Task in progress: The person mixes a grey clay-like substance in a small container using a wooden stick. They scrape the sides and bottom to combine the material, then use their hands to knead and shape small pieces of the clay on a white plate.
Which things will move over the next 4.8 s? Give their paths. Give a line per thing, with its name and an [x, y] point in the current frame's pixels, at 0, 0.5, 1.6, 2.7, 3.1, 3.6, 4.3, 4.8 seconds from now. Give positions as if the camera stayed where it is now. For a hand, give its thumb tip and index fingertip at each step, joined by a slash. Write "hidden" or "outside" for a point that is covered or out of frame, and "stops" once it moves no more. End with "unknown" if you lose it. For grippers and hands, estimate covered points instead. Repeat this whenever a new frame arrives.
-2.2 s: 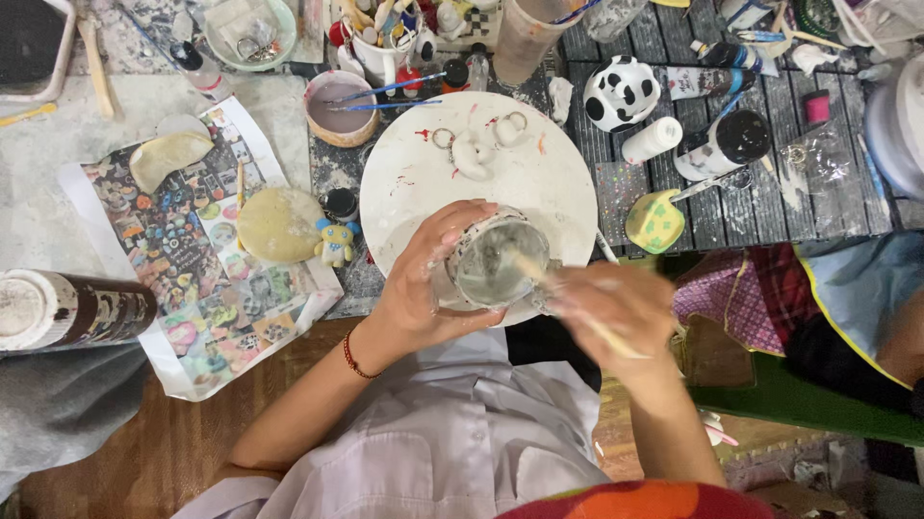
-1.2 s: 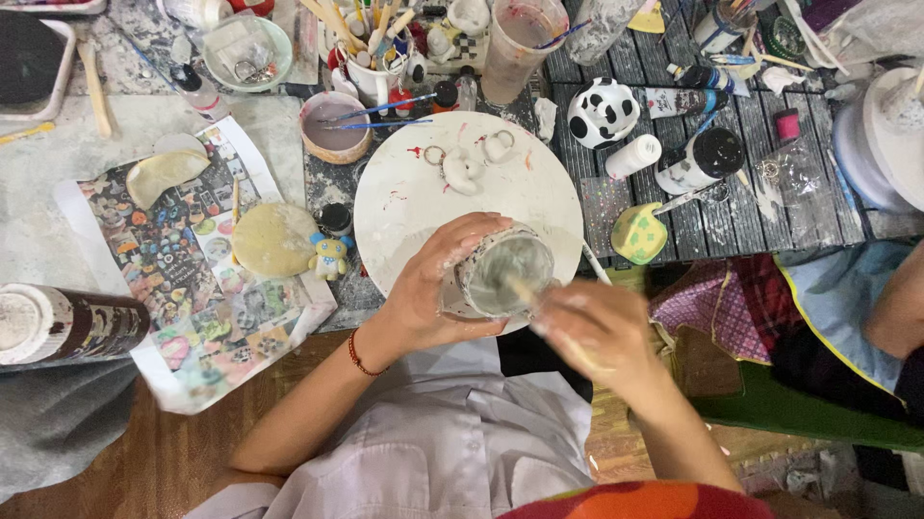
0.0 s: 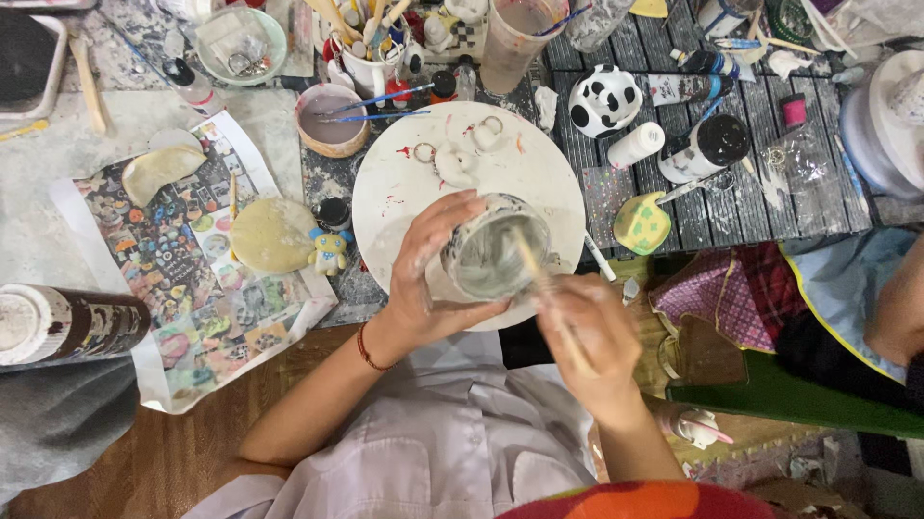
small clear plastic container: [497, 252] [504, 258] [524, 266] [530, 251] [530, 246] [530, 234] [522, 252] [525, 253]
wooden mixing stick: [552, 300] [537, 310] [590, 316] [592, 317] [582, 296] [591, 289] [576, 242] [587, 277]
left hand: [511, 302]/[445, 231] [508, 314]/[468, 197] [519, 315]/[509, 235] [529, 300]/[509, 245] [534, 297]/[512, 219] [533, 290]/[507, 190] [522, 305]/[520, 182] [520, 306]/[521, 186]
right hand: [544, 306]/[553, 301] [513, 312]/[526, 298] [566, 308]/[579, 305] [583, 314]/[593, 307] [569, 297]/[576, 301] [577, 284]/[582, 281] [549, 239]/[563, 230] [561, 253]/[559, 251]

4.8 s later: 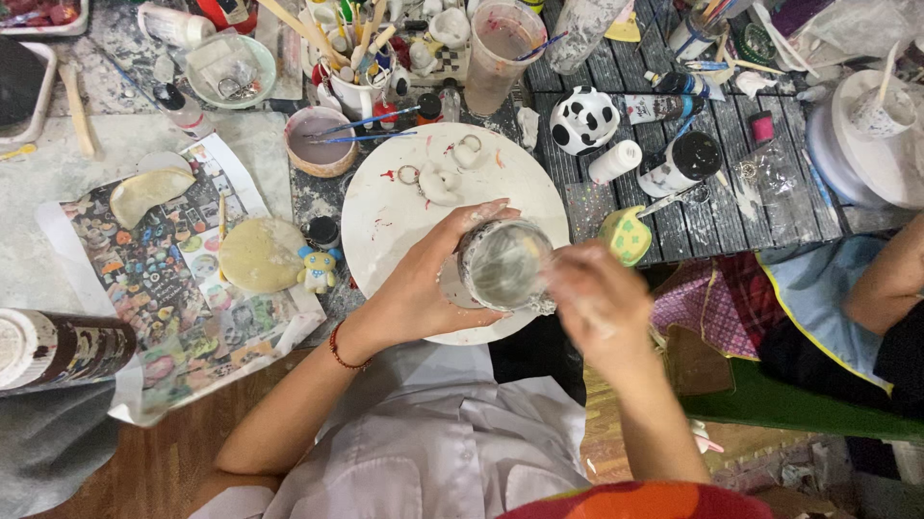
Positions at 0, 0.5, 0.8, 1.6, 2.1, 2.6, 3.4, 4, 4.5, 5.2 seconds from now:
small clear plastic container: [505, 265] [512, 271] [520, 270] [526, 233] [529, 243] [531, 235] [482, 220] stops
wooden mixing stick: [566, 287] [537, 326] [543, 330] [557, 318] [603, 316] [603, 311] [606, 298] [567, 297] [565, 297] [615, 285]
grey clay lump: hidden hidden hidden hidden [565, 293] [565, 293] [565, 293] [565, 293] [540, 299] hidden
left hand: [503, 318]/[499, 202] [505, 316]/[507, 229] [509, 318]/[513, 251] [511, 283]/[525, 238] [520, 295]/[520, 216] [527, 291]/[516, 191] [500, 291]/[481, 223] [528, 346]/[537, 267] [524, 341]/[539, 258] [539, 294]/[611, 291]
right hand: [540, 265]/[538, 263] [522, 336]/[529, 319] [523, 337]/[532, 320] [562, 313]/[560, 317] [600, 319]/[613, 311] [619, 312]/[614, 308] [634, 303]/[614, 299] [587, 299]/[569, 291] [589, 304]/[576, 305] [636, 300]/[614, 289]

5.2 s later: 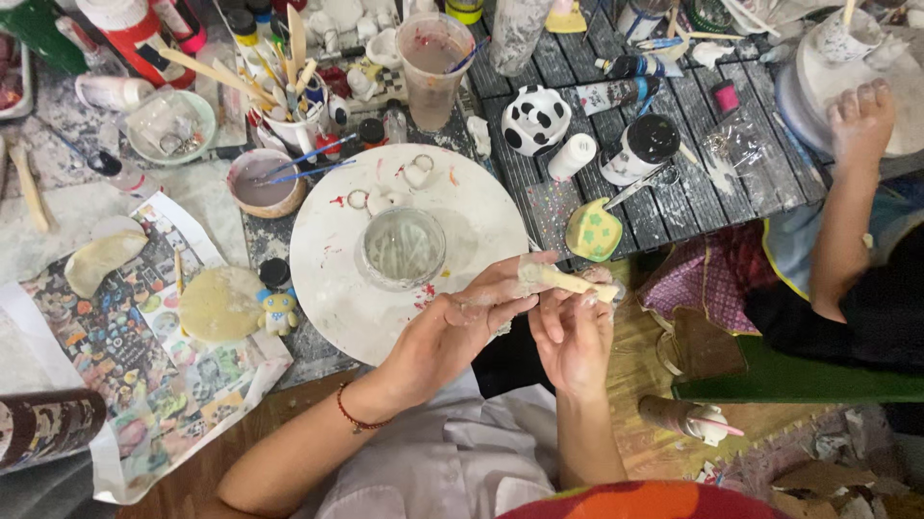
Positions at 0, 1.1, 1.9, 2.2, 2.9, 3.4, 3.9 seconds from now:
wooden mixing stick: [569, 283] [568, 293] [593, 296] [583, 302] [544, 303] [567, 298] [565, 310]
left hand: [470, 308]/[545, 294] [487, 276]/[538, 270] [477, 306]/[487, 282] [481, 300]/[487, 283] [467, 298]/[484, 281] [465, 307]/[489, 276] [516, 334]/[539, 289]
right hand: [591, 295]/[569, 287] [591, 304]/[570, 304] [614, 314]/[609, 299] [604, 315]/[602, 308] [565, 306]/[562, 311] [590, 309]/[575, 308] [588, 325]/[580, 319]

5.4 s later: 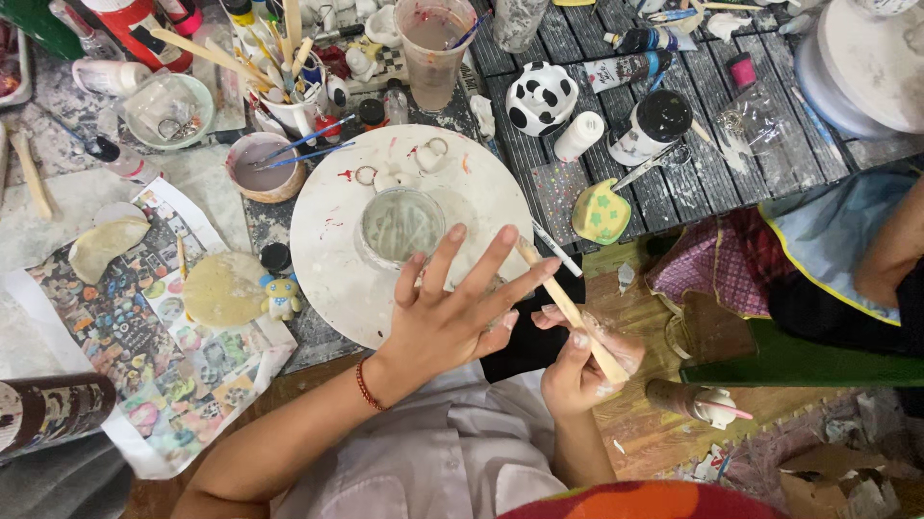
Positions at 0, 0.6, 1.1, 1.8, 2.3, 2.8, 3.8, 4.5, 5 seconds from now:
wooden mixing stick: [570, 310] [585, 334] [593, 314] [570, 307] [562, 306] [550, 306] [551, 298] [549, 280] [520, 233]
grey clay lump: [490, 296] [490, 296] [480, 302] [469, 305] [466, 308] [455, 316] stops
left hand: [512, 298]/[551, 262] [481, 283]/[502, 235] [462, 338]/[482, 295] [432, 318]/[472, 297] [438, 343]/[463, 305] [410, 352]/[439, 315] [408, 370]/[428, 338] [382, 353]/[386, 314] [377, 353]/[394, 319]
right hand: [581, 329]/[582, 314] [566, 369]/[546, 358] [605, 334]/[621, 327] [599, 300]/[586, 303] [588, 302]/[576, 303] [563, 316]/[566, 315] [559, 312]/[555, 310] [559, 286]/[552, 288] [520, 256]/[522, 242]

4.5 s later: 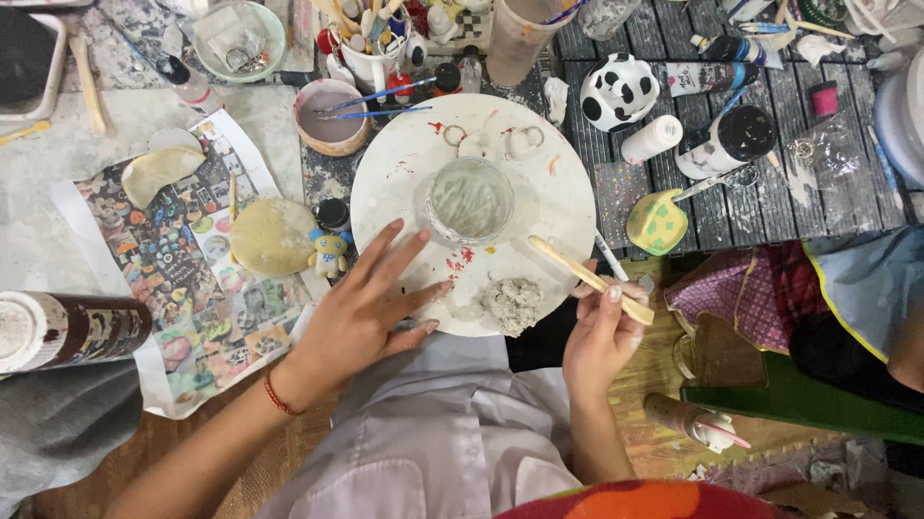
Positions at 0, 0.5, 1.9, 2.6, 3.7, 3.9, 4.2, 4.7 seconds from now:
small clear plastic container: [469, 200] [469, 200] [485, 260] [483, 246] [471, 258] stops
wooden mixing stick: [591, 278] [570, 227] [542, 170] stops
left hand: [432, 326]/[443, 288] [429, 326]/[452, 294] [490, 312]/[453, 206] [493, 303]/[469, 191] outside outside outside outside
right hand: [615, 288]/[607, 289] [580, 251]/[587, 237] [589, 181]/[581, 161] [521, 182]/[523, 162] [470, 2]/outside [467, 24]/[459, 3] [473, 20]/outside outside

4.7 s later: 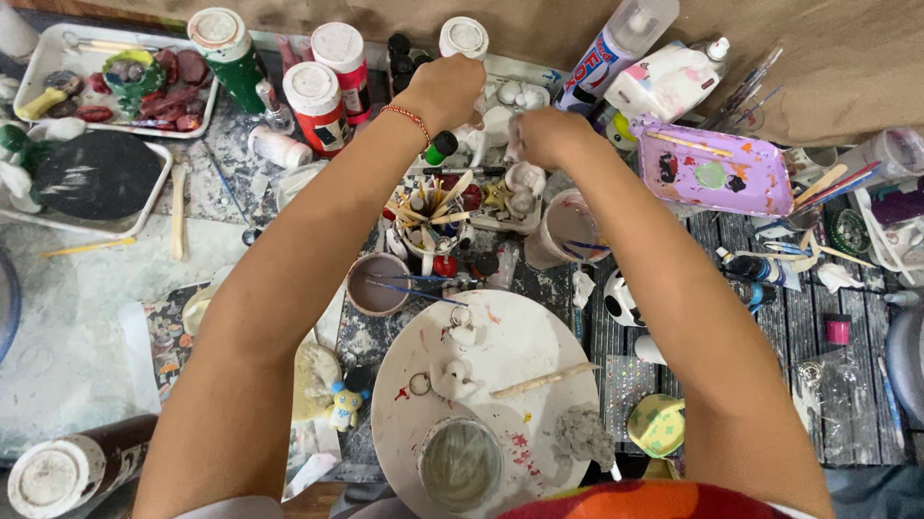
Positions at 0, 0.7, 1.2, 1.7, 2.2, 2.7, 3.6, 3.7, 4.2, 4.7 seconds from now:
small white molded figure: [498, 127] [502, 129] [508, 129] [601, 413] outside [499, 508] [497, 518] [495, 512] outside outside
left hand: [477, 128]/[467, 91] [480, 123]/[473, 104] [498, 86]/[498, 70] [563, 252]/[548, 241] [510, 479]/[515, 457] [507, 448]/[497, 423] [506, 475]/[485, 447] [501, 475]/[480, 448] [493, 490]/[473, 450] outside/[480, 459]
right hand: [526, 157]/[520, 142] [520, 161]/[531, 144] [524, 151]/[533, 124] [599, 373]/[616, 310] [525, 518]/[541, 477] [517, 445]/[519, 438] [492, 477]/[509, 469] [489, 477]/[505, 471] [498, 492]/[512, 474] [507, 488]/[526, 468]

